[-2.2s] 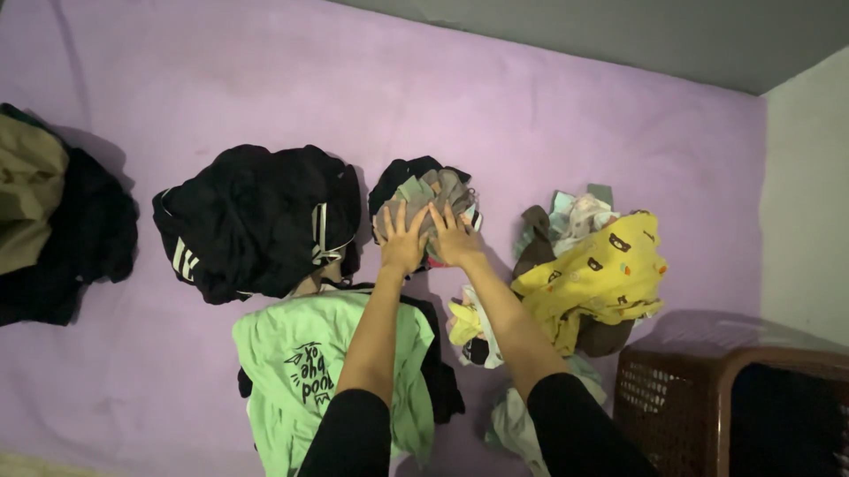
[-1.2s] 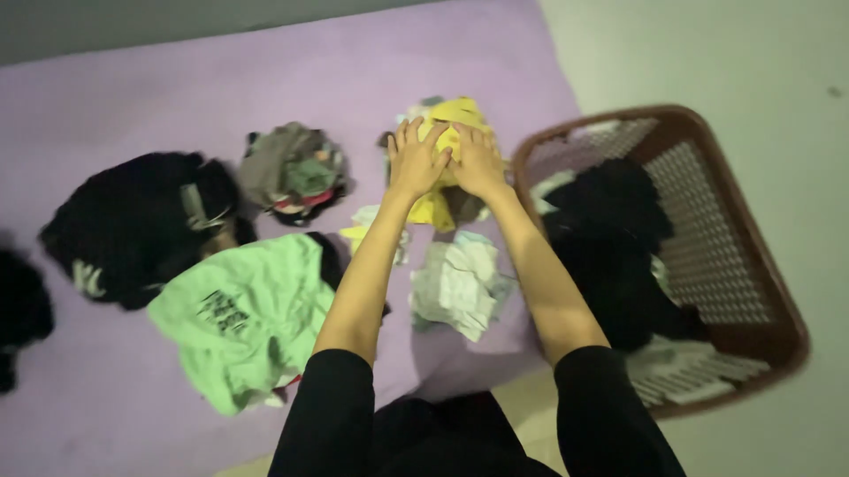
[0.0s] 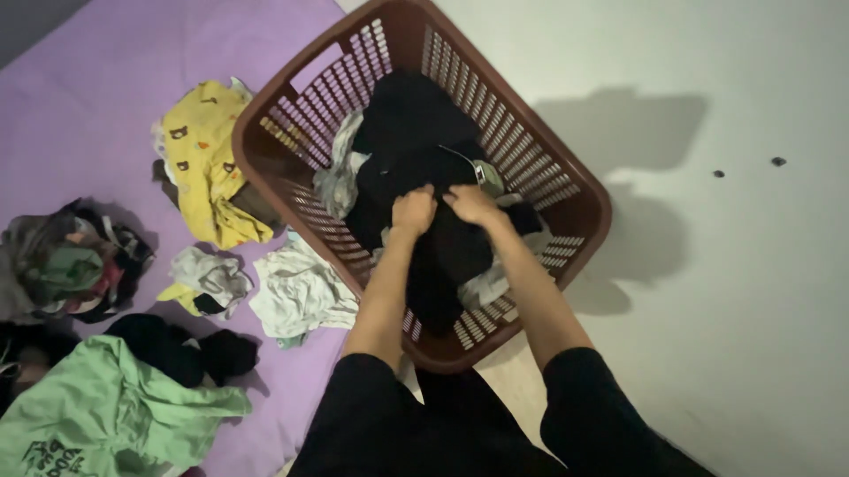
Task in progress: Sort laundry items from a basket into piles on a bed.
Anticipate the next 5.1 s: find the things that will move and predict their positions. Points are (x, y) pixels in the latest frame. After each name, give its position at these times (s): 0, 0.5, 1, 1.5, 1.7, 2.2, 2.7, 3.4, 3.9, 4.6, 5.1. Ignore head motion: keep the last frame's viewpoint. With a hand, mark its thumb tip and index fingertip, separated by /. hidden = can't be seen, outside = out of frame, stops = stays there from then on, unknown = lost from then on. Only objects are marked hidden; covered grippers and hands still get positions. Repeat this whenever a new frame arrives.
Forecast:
black trousers: (444, 238) (408, 130) (434, 156) (434, 168) (419, 151) (417, 147) (433, 181) (421, 195) (367, 129) (53, 371) outside
left hand: (433, 200)/(429, 193) (330, 34)/(321, 0) (350, 116)/(330, 80) (401, 117)/(399, 84) (372, 113)/(378, 77) (360, 114)/(370, 79) (392, 155)/(391, 137) (455, 135)/(444, 98) (306, 98)/(296, 69) (72, 343)/outside outside
right hand: (446, 198)/(451, 191) (447, 226)/(452, 169) (493, 52)/(481, 30) (478, 192)/(451, 151) (483, 171)/(466, 153) (483, 92)/(470, 63) (507, 100)/(511, 64) (442, 72)/(444, 44) (418, 162)/(424, 133) outside outside

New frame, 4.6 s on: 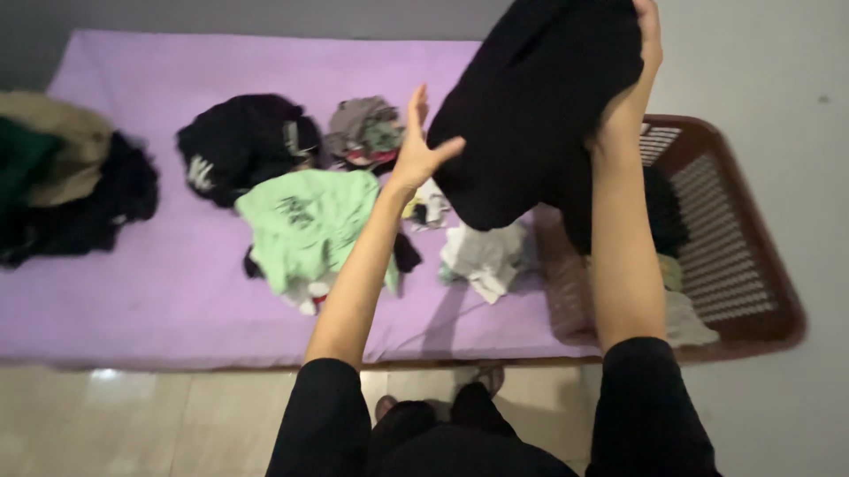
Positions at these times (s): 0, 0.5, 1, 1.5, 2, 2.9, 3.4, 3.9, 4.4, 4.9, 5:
black trousers: (537, 113) (316, 115) (198, 143) (138, 132) (224, 126) (256, 160) (254, 145) stops
left hand: (456, 132)/(415, 87) (307, 192)/(269, 133) (151, 189)/(126, 170) (33, 133)/(17, 113) (135, 97)/(131, 80) (235, 146)/(214, 128) (240, 130)/(224, 119) (332, 136)/(321, 121) (469, 212)/(464, 196) (558, 251)/(563, 234) (574, 250)/(580, 235)
right hand: (633, 11)/outside (254, 52)/(233, 36) (180, 89)/(165, 67) (105, 76)/(89, 45) (229, 86)/(215, 64) (253, 161)/(256, 130) (266, 137)/(276, 125) (355, 152)/(370, 137) (491, 225)/(512, 212) (589, 285)/(610, 281) (612, 282)/(631, 280)

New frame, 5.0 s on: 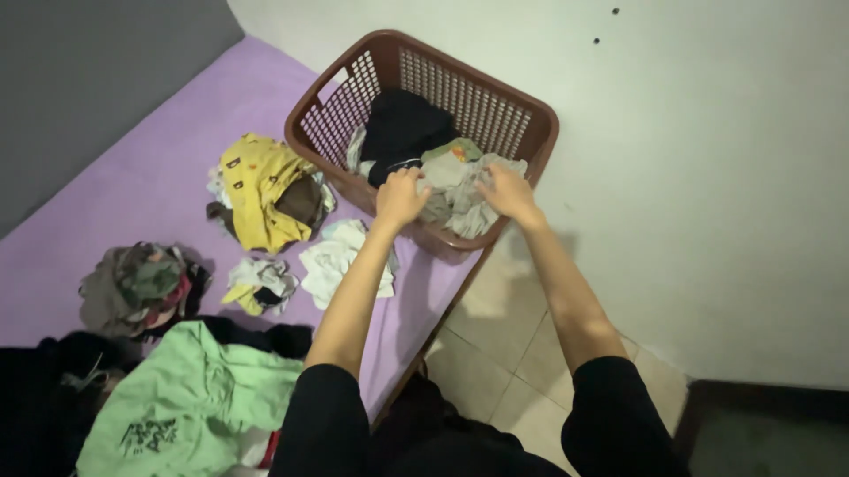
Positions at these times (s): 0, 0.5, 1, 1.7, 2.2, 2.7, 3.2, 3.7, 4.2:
beige trousers: (462, 196) (488, 187) (474, 200) (506, 169) (522, 134) (500, 127) (487, 77) (458, 64) (301, 162)
left hand: (430, 191)/(421, 176) (475, 169)/(468, 163) (469, 214)/(466, 214) (463, 135)/(456, 139) (442, 124)/(433, 110) (484, 31)/(472, 12) (366, 80)/(351, 68) (431, 62)/(418, 38) (288, 152)/(261, 137)
right hand: (476, 184)/(484, 168) (490, 167)/(497, 165) (489, 224)/(491, 212) (491, 128)/(495, 123) (530, 38)/(542, 26) (454, 169)/(447, 110) (519, 29)/outside (449, 55)/outside (348, 220)/(326, 181)

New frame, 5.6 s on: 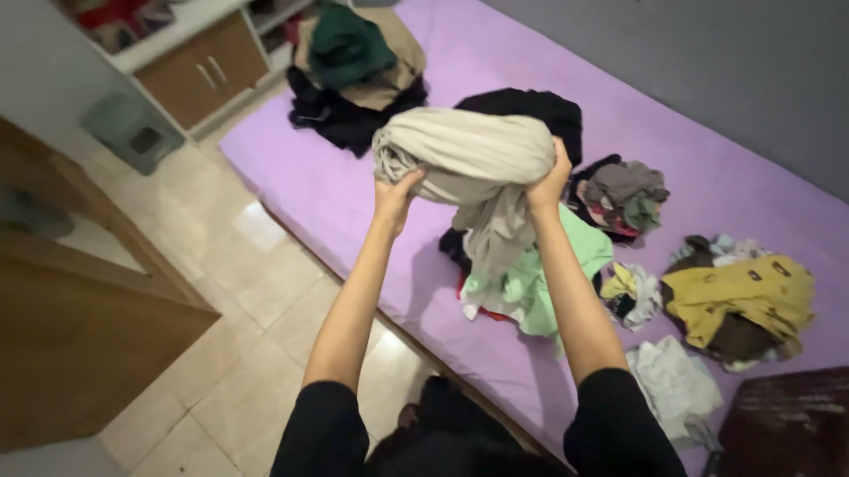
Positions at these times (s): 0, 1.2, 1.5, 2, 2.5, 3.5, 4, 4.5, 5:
beige trousers: (471, 159) (533, 143) (522, 152) (524, 157) (526, 150) (540, 134) stops
left hand: (422, 173)/(411, 150) (468, 96)/(461, 74) (520, 142)/(514, 117) (512, 152)/(505, 123) (506, 145)/(499, 119) (664, 276)/(678, 246) outside/(815, 455) outside outside
right hand: (529, 150)/(535, 139) (540, 139)/(561, 99) (516, 140)/(544, 116) (518, 156)/(540, 124) (537, 162)/(556, 141) (681, 308)/(705, 305) outside outside outside

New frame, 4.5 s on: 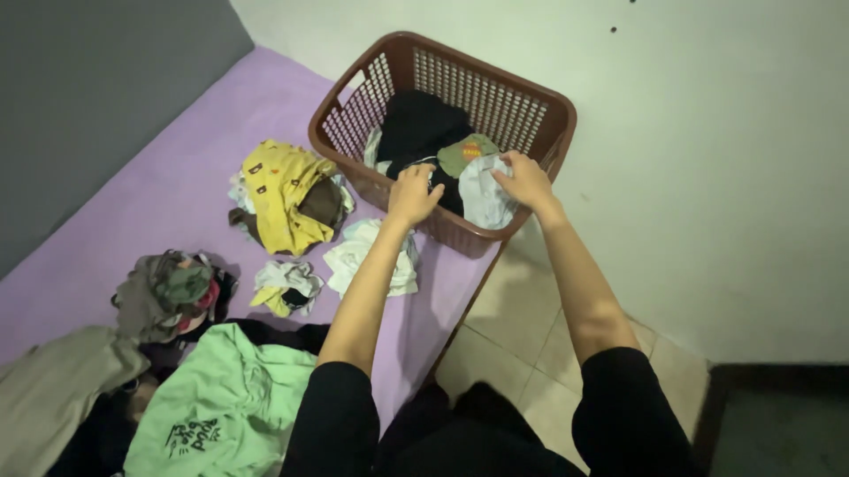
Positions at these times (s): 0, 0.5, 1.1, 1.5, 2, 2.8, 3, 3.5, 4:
white and purple shirt: (486, 193) (500, 196) (507, 212) (501, 204) (464, 170) (326, 227) (313, 242) (308, 253) (247, 313)
left hand: (442, 188)/(432, 166) (483, 170)/(469, 154) (501, 188)/(483, 177) (486, 170)/(478, 172) (409, 100)/(410, 92) (186, 184)/(204, 167) (199, 213)/(211, 199) (227, 258)/(212, 242) (125, 417)/(122, 409)
right hand: (491, 173)/(501, 159) (505, 164)/(510, 152) (502, 194)/(483, 173) (492, 169)/(484, 156) (483, 139)/(476, 130) (312, 225)/(281, 176) (285, 228)/(275, 225) (257, 253)/(217, 213) (245, 287)/(237, 284)

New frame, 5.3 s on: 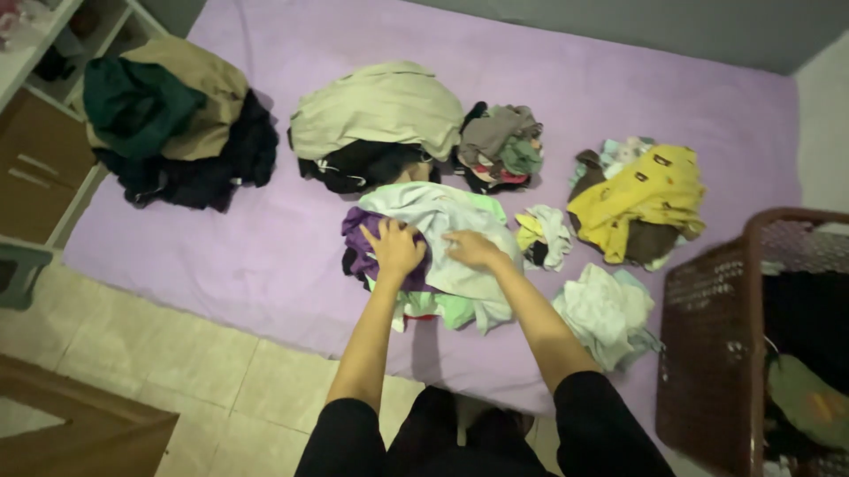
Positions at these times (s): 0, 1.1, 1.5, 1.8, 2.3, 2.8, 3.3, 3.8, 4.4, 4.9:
white and purple shirt: (431, 241) (395, 235) stops
black shorts: (809, 318) (809, 318) (809, 318) (809, 318) (817, 306) outside outside outside (758, 322) (631, 337)
left hand: (422, 245)/(415, 228) outside (799, 324)/(803, 309) (781, 327)/(802, 307) (789, 333)/(775, 321) (821, 370)/(806, 355) outside (832, 255)/(844, 233) (699, 210)/(688, 188) (497, 274)/(501, 253)
right hand: (446, 258)/(441, 236) (843, 330)/outside (821, 342)/(848, 331) (777, 343)/(806, 324) (774, 340)/(795, 325) (808, 366)/(825, 356) outside outside outside (738, 294)/(717, 277)

